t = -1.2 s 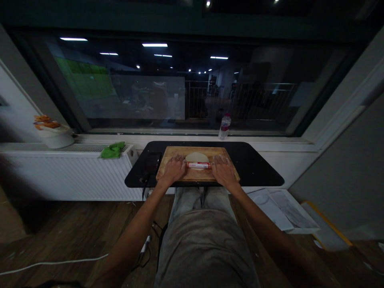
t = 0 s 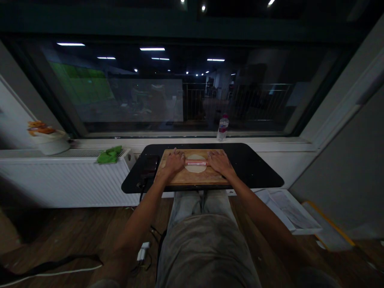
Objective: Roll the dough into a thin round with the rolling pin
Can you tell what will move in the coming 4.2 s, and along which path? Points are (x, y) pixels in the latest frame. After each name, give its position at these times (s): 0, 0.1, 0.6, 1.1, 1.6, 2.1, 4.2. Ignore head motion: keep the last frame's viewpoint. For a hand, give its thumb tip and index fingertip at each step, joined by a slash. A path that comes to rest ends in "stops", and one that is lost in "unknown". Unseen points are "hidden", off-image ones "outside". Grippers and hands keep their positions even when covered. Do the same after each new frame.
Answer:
wooden rolling pin with red and white label: (196, 162) (196, 162) (195, 162) (202, 148) (202, 149) (199, 152) hidden
left hand: (182, 157)/(184, 157) (182, 158)/(185, 156) (181, 148)/(181, 147) (200, 163)/(201, 155) (200, 165)/(191, 162) (190, 178)/(192, 166) unknown
right hand: (209, 157)/(209, 156) (208, 155)/(208, 155) (205, 164)/(203, 159) (211, 155)/(209, 150) (210, 155)/(209, 151) (208, 158)/(205, 151) unknown

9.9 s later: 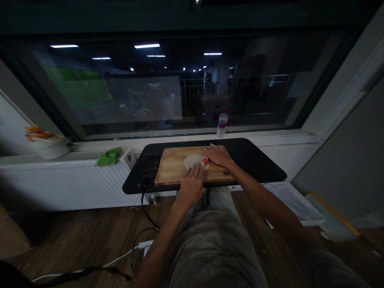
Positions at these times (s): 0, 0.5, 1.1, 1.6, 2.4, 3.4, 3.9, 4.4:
left hand: (198, 179)/(204, 165) (194, 160)/(191, 153) (189, 151)/(189, 147) (187, 157)/(191, 154) (188, 155)/(188, 156) (188, 159)/(187, 160) (188, 164)/(187, 158) (189, 163)/(187, 157)
right hand: (206, 151)/(203, 149) (212, 153)/(210, 151) (210, 154)/(209, 151) (208, 158)/(210, 158) (208, 159)/(208, 156) (208, 161)/(208, 158) (210, 167)/(208, 158) (208, 160)/(205, 156)

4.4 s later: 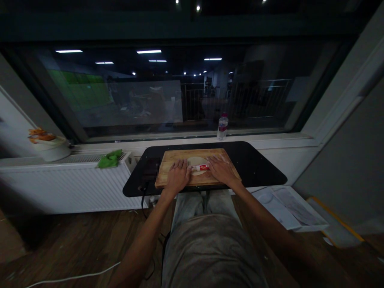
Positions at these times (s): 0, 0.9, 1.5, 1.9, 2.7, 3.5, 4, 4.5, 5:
left hand: (189, 166)/(187, 160) (191, 172)/(194, 168) (187, 163)/(188, 158) (186, 162)/(188, 158) (186, 157)/(186, 158) stops
right hand: (208, 163)/(206, 158) (210, 164)/(208, 157) (206, 157)/(205, 155) (206, 158)/(206, 157) (206, 157)/(207, 157) (206, 156)/(207, 158) (207, 162)/(210, 160) (206, 169)/(210, 162) (206, 155)/(207, 157)

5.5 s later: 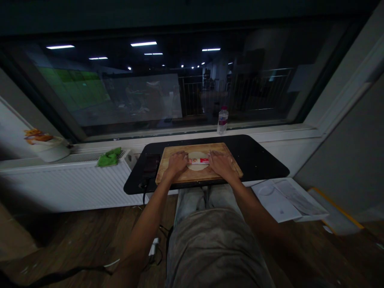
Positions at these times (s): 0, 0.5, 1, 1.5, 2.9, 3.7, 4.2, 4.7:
right hand: (209, 154)/(210, 153) (209, 167)/(210, 157) (210, 170)/(208, 160) (210, 171)/(208, 162) (209, 151)/(210, 151) (214, 160)/(213, 154) (216, 165)/(213, 155) (205, 151)/(203, 149)

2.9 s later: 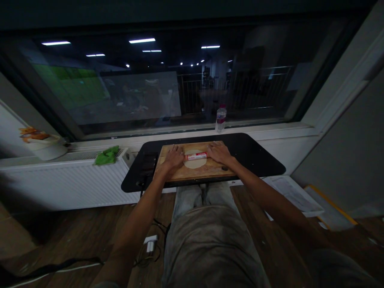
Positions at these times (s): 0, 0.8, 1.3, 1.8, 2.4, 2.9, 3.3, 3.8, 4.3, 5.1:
wooden rolling pin with red and white label: (196, 156) (198, 163) (199, 164) (196, 160) (200, 159) (203, 161) (205, 160) (199, 157) (198, 157) (204, 157)
right hand: (207, 149)/(208, 149) (212, 158)/(211, 152) (214, 162)/(211, 153) (203, 149)/(201, 147) (200, 147)/(197, 146) (206, 149)/(203, 146) (211, 150)/(207, 146) (203, 147)/(198, 144) (192, 148)/(193, 142) (203, 146)/(200, 143)

